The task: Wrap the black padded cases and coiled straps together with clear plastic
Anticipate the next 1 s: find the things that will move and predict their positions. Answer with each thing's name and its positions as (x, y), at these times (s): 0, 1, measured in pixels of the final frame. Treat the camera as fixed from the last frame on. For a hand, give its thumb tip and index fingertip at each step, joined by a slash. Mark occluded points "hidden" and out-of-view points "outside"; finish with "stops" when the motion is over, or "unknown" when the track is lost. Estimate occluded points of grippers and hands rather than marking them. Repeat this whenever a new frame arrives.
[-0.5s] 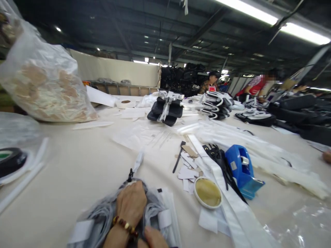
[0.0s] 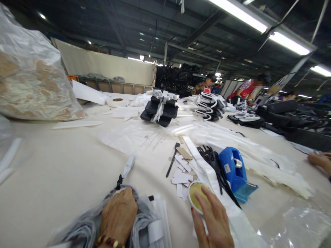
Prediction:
black padded cases with coiled straps: (118, 238) (121, 222)
clear plastic strip: (208, 174) (200, 162)
right hand: (194, 211)/(196, 193) (203, 166)/(201, 169)

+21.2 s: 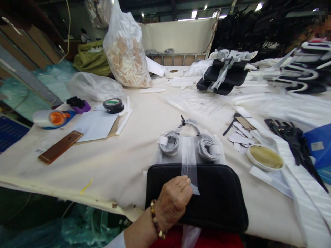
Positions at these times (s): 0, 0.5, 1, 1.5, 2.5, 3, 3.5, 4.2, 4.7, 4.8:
black padded cases with coiled straps: (194, 183) (195, 185) (195, 184) (194, 181) (194, 178) (195, 178) stops
left hand: (190, 189)/(192, 195) (190, 187)/(194, 192) (192, 194)/(192, 197) (192, 193)/(194, 197) (193, 189)/(195, 186) (163, 180)/(152, 164) (160, 178)/(149, 169) (160, 160)/(155, 160) (165, 170)/(157, 158) (179, 190)/(176, 170)

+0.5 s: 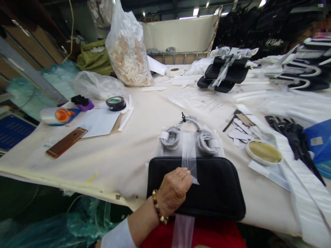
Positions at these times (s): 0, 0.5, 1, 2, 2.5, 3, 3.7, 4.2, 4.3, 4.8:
black padded cases with coiled straps: (194, 176) (195, 176) (194, 173) (194, 170) (195, 170) stops
left hand: (190, 178)/(193, 183) (191, 184)/(192, 188) (191, 183)/(193, 188) (192, 179)/(195, 178) (164, 172)/(154, 158) (162, 170)/(151, 163) (162, 154)/(157, 155) (166, 162)/(159, 152) (180, 180)/(176, 163) (196, 200)/(192, 180)

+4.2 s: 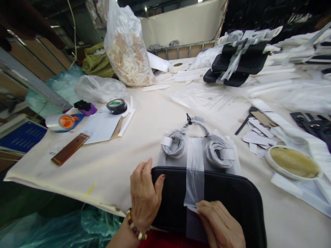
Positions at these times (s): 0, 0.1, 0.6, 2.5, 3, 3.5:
left hand: (164, 178)/(156, 164) (180, 202)/(176, 180) (201, 227)/(196, 200) (195, 212)/(197, 207) (193, 221)/(197, 214) (190, 230)/(196, 218)

